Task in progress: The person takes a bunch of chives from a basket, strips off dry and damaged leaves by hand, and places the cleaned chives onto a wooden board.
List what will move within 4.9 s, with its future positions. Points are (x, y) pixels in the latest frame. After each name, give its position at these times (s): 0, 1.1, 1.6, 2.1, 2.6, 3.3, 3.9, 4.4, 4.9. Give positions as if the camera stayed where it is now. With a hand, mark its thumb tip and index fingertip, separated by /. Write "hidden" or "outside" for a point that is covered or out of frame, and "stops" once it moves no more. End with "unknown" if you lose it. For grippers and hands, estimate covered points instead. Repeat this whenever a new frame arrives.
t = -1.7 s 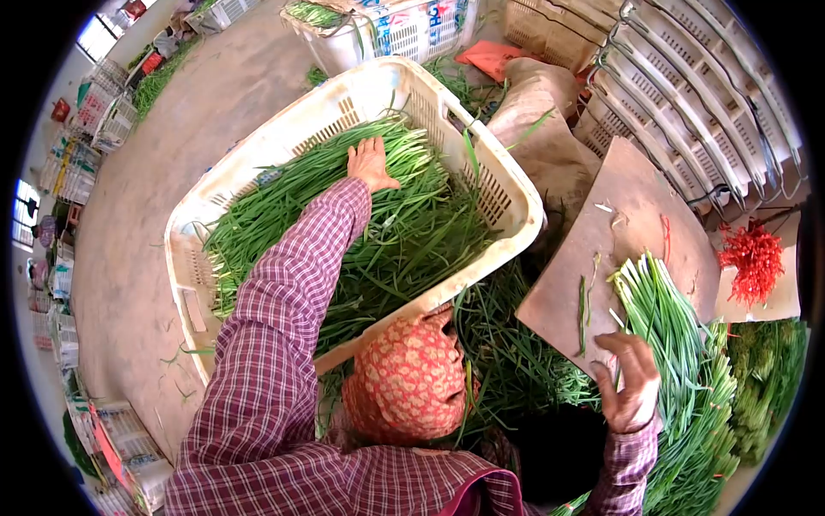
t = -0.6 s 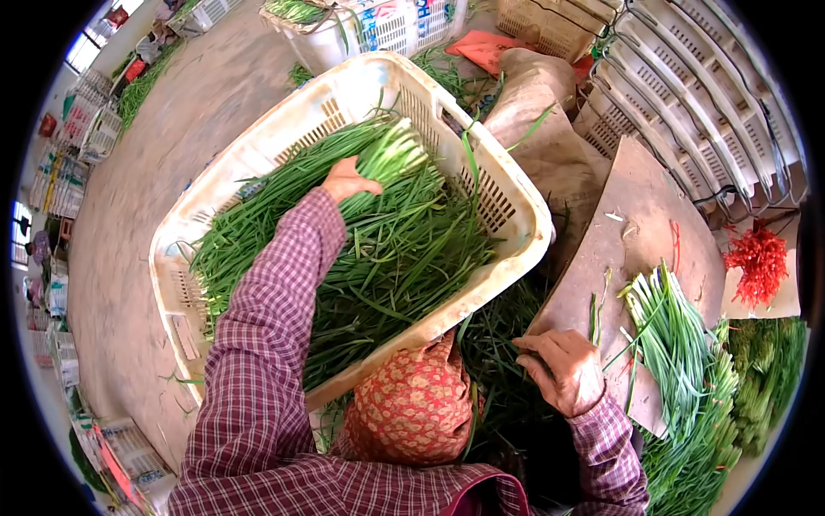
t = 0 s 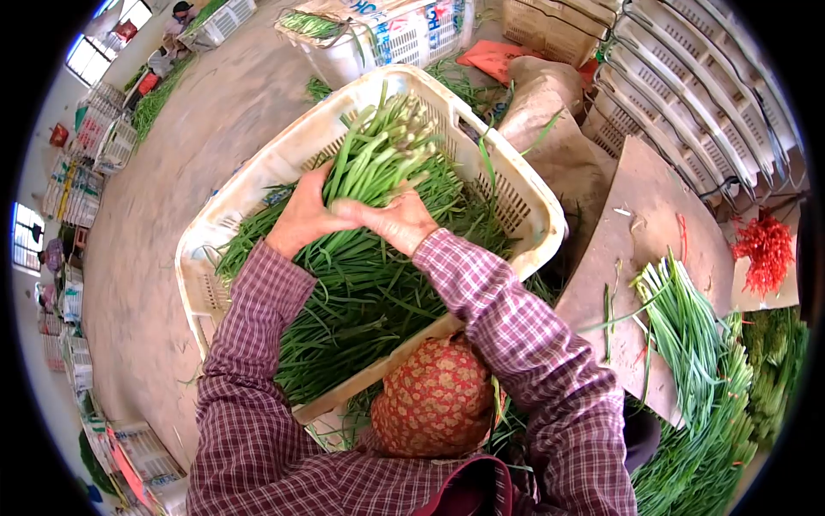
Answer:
bunch of green chives: (361, 181) (508, 393) (486, 420) (475, 439) (459, 396) (499, 466) (490, 470) stops
left hand: (366, 221)/(359, 162) (437, 448)/(459, 402) (427, 427)/(480, 419) (418, 427)/(498, 424) (417, 460)/(420, 403) outside/(479, 459) outside/(478, 466) outside/(470, 465) outside/(479, 472)
right hand: (330, 225)/(363, 160) (747, 377)/(732, 394) (619, 478)/(630, 457) (581, 406)/(595, 404) (632, 422)/(647, 413) (538, 487)/(555, 480) outside/(584, 500) outside (519, 490)/(539, 478)

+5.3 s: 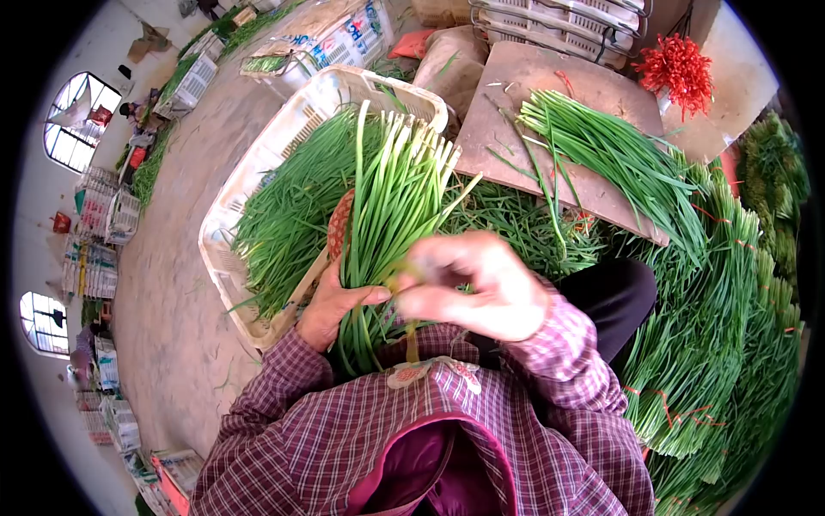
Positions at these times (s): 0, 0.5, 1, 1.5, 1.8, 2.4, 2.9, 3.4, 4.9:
bunch of green chives: (384, 230) (392, 234) (385, 234) (389, 231) (386, 231) (387, 237) (384, 239) hidden (367, 235)
left hand: (387, 297)/(382, 250) (388, 308)/(383, 251) (373, 307)/(369, 258) stops
right hand: (404, 305)/(406, 295) (465, 184)/(486, 150) (560, 165)/(571, 164) (432, 200)/(451, 196) (444, 203)/(455, 211) (419, 213)/(429, 211) (415, 211)/(422, 215) (430, 206)/(434, 202) (632, 102)/(613, 108)

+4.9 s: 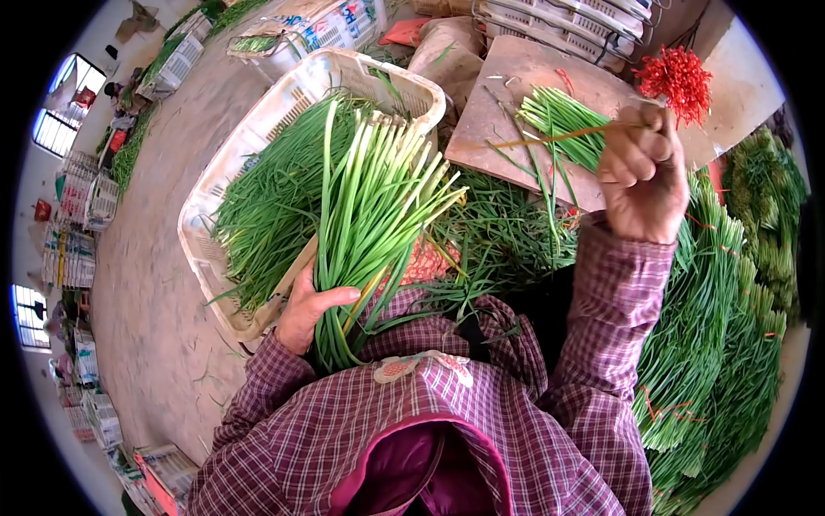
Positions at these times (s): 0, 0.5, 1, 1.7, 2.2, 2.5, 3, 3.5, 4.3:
bunch of green chives: (365, 226) (353, 227) (338, 229) (347, 225) (342, 226) (347, 228) (349, 233) (357, 231) (330, 223)
left hand: (356, 292)/(351, 247) (343, 296)/(350, 255) (321, 290)/(346, 267) (347, 297)/(346, 251) (332, 293)/(344, 253) (332, 296)/(355, 262) (342, 300)/(360, 268) (354, 307)/(366, 269) (316, 293)/(347, 265)
right hand: (661, 119)/(643, 122) (447, 226)/(460, 182) (488, 196)/(491, 175) (407, 221)/(424, 210) (480, 201)/(490, 188) (385, 224)/(401, 208) (475, 164)/(477, 167) (404, 194)/(423, 176) (527, 177)/(528, 164)

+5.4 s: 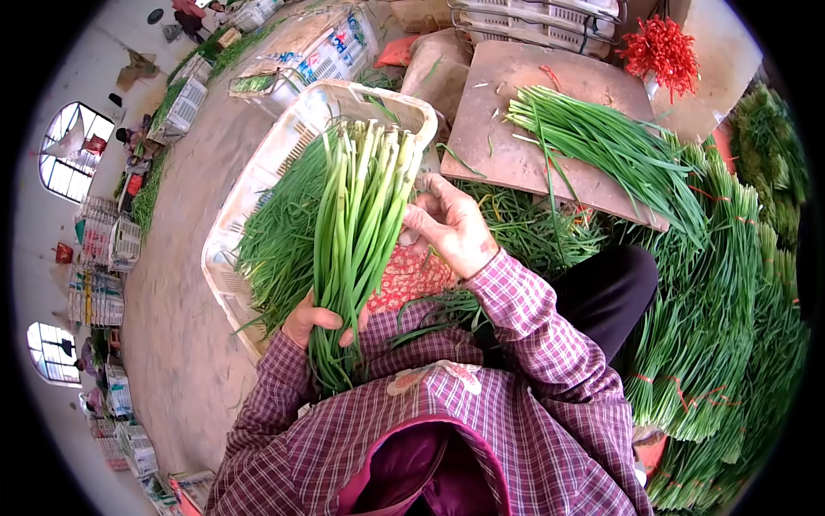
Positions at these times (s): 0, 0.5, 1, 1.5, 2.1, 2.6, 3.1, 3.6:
bunch of green chives: (355, 243) (334, 241) (350, 235) (392, 233) (399, 239) (402, 238) (409, 235) (400, 230)
left hand: (331, 323)/(366, 288) (317, 317)/(330, 276) (331, 308)/(333, 263) (366, 307)/(375, 264) (365, 312)/(375, 272) (366, 306)/(374, 267) (376, 305)/(384, 265) (370, 302)/(378, 264)
right hand: (401, 213)/(402, 193) (557, 154)/(550, 141) (433, 179)/(462, 105) (456, 126)/(449, 138) (440, 163)/(451, 141) (437, 182)/(451, 144) (478, 139)/(467, 150) (471, 153)/(471, 163)

